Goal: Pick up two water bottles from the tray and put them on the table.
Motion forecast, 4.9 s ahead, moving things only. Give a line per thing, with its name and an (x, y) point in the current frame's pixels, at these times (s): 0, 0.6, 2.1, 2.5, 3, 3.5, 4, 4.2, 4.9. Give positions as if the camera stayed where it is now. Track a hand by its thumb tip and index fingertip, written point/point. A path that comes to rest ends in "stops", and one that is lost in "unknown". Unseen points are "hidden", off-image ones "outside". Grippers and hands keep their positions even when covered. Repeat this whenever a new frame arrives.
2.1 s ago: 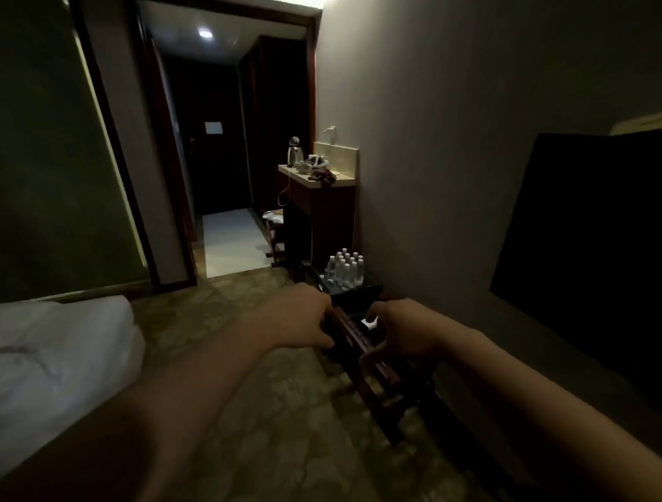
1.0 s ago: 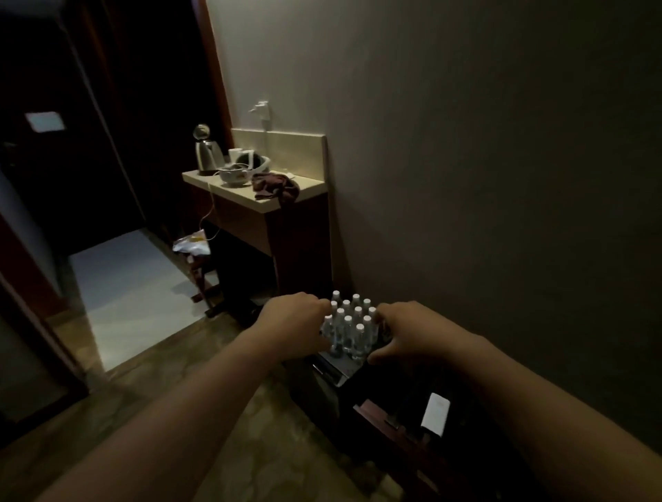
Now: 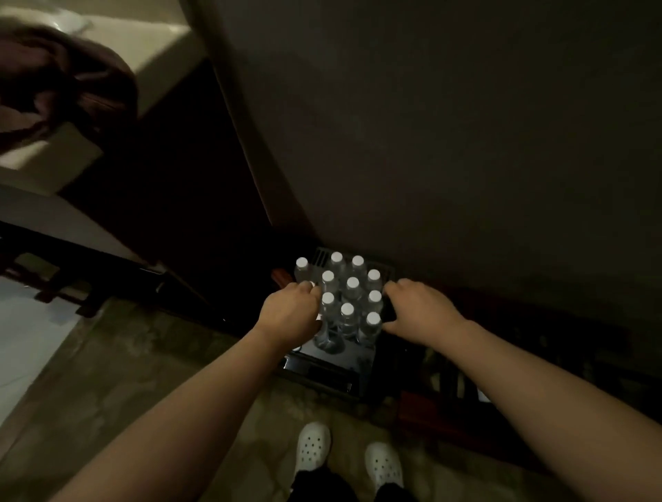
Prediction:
clear water bottle with white cap: (324, 333) hidden (435, 308) outside hidden hidden hidden hidden hidden
clear water bottle with white cap: (369, 330) (367, 328) (495, 338) outside hidden hidden hidden hidden hidden
left hand: (323, 316)/(317, 294) (320, 329)/(322, 316) (444, 306)/(460, 268) outside unknown
right hand: (381, 318)/(386, 294) (364, 334)/(370, 313) (495, 352)/(522, 315) outside unknown

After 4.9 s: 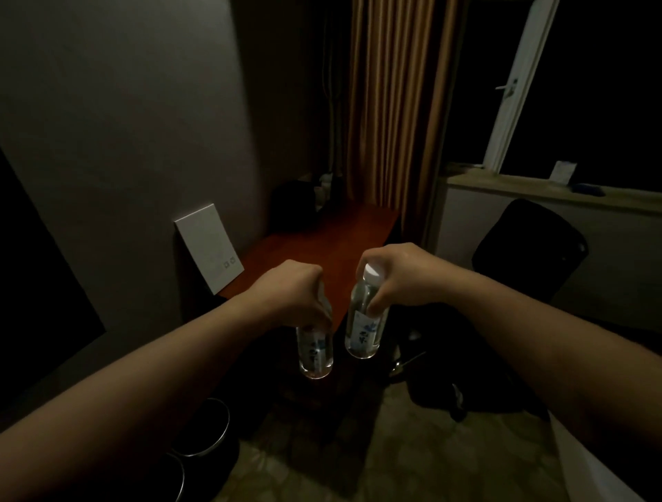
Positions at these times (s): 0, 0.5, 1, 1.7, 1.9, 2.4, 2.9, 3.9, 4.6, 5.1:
clear water bottle with white cap: (314, 336) (323, 242) (296, 199) (255, 210) (248, 221) (242, 235) (244, 240) (239, 242) (239, 242) hidden
clear water bottle with white cap: (366, 313) (353, 228) (320, 189) (270, 199) (261, 212) (248, 229) (247, 234) (254, 230) (254, 230) hidden
left hand: (333, 325)/(322, 294) (332, 237)/(326, 220) (301, 196)/(289, 186) (256, 209)/(245, 202) (250, 219)/(237, 215) (242, 233)/(232, 231) (239, 237)/(231, 235) (247, 219)/(233, 215) (252, 280)/(227, 281) (281, 441)/(249, 480)
right hand: (367, 309)/(357, 275) (353, 226)/(345, 209) (319, 189)/(311, 179) (267, 199)/(260, 195) (261, 212)/(251, 208) (247, 226)/(240, 224) (247, 232)/(241, 229) (252, 209)/(238, 200) (254, 265)/(225, 264) (260, 392)/(227, 404)

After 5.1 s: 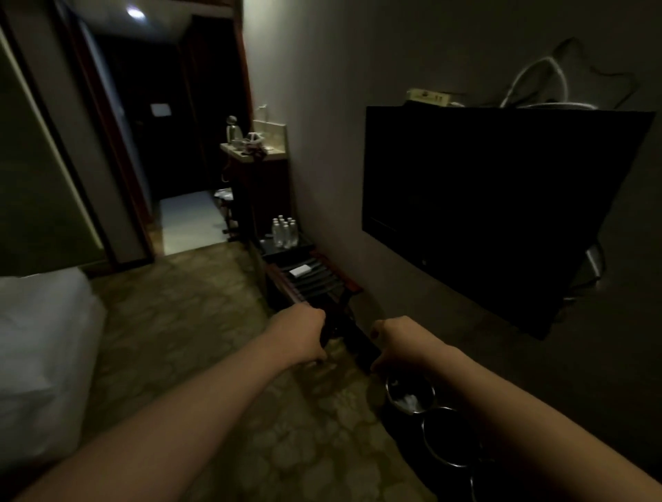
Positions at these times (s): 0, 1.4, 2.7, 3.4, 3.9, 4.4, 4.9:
left hand: (327, 357)/(318, 331) (232, 213)/(231, 206) (248, 175)/(250, 172) (264, 186)/(269, 185) (270, 208)/(276, 208) (274, 224)/(279, 223) (275, 226)/(280, 225)
right hand: (375, 368)/(374, 343) (253, 225)/(250, 219) (262, 184)/(264, 183) (268, 192)/(273, 193) (274, 211)/(279, 212) (273, 231)/(281, 231) (275, 232)/(281, 232)

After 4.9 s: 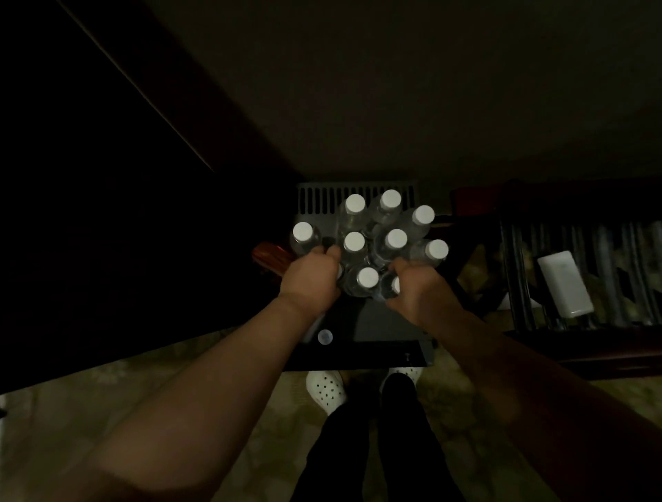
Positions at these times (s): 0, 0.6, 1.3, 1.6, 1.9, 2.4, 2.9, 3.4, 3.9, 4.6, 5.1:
clear water bottle with white cap: (336, 277) (464, 309) hidden hidden hidden hidden hidden hidden hidden hidden hidden
clear water bottle with white cap: (390, 287) (438, 307) outside hidden hidden hidden hidden hidden hidden hidden hidden
left hand: (337, 284)/(332, 258) (349, 302)/(338, 267) unknown
right hand: (387, 301)/(393, 274) (437, 323)/(445, 284) unknown

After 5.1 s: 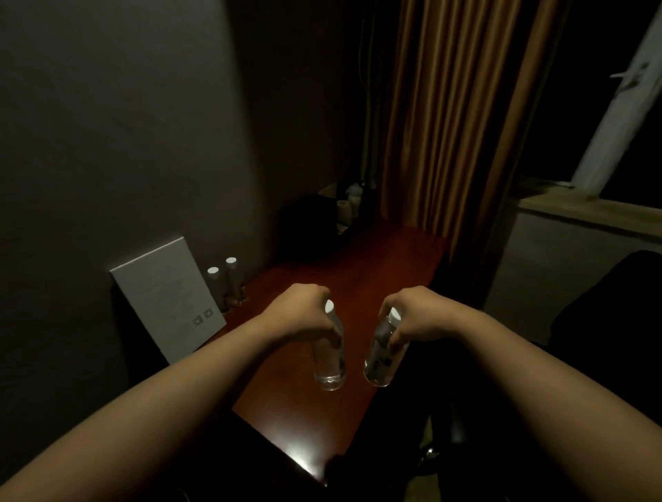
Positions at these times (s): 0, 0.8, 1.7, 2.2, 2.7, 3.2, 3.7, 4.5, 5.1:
clear water bottle with white cap: (329, 348) (329, 276) (284, 251) (266, 242) (258, 250) (256, 257) (252, 263) stops
clear water bottle with white cap: (385, 349) (357, 263) (306, 242) (280, 241) (266, 248) (263, 257) (267, 246) (267, 246) hidden
left hand: (345, 340)/(329, 313) (333, 278)/(312, 264) (289, 252)/(272, 245) (269, 243)/(255, 239) (260, 252)/(249, 249) (254, 259)/(246, 257) (256, 241)/(244, 237) (263, 268)/(243, 262) outside
right hand: (388, 343)/(378, 311) (357, 259)/(339, 243) (305, 239)/(292, 230) (281, 241)/(269, 236) (265, 249)/(260, 246) (261, 255)/(257, 254) (260, 237)/(252, 234) (268, 253)/(252, 252) (296, 440)/(256, 448)

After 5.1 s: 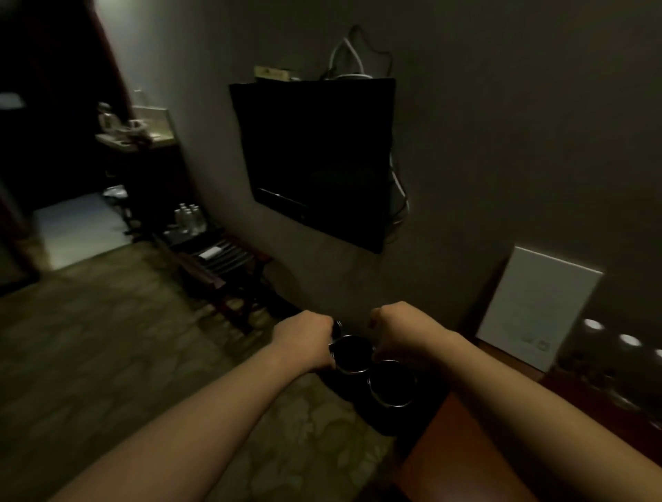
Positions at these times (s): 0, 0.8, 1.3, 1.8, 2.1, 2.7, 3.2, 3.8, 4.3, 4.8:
left hand: (335, 363)/(329, 336) (142, 327)/(131, 310) (114, 264)/(103, 249) (77, 244)/(68, 230) (64, 222)/(61, 208) (100, 195)/(96, 184) (103, 189)/(100, 181) (120, 180)/(126, 171) (149, 183)/(157, 175) (163, 191)/(174, 185)
right hand: (379, 357)/(375, 333) (190, 313)/(183, 296) (144, 262)/(137, 245) (104, 244)/(93, 228) (86, 224)/(82, 208) (109, 196)/(109, 181) (113, 192)/(113, 181) (128, 188)/(140, 179) (154, 190)/(167, 182) (163, 199)/(177, 193)

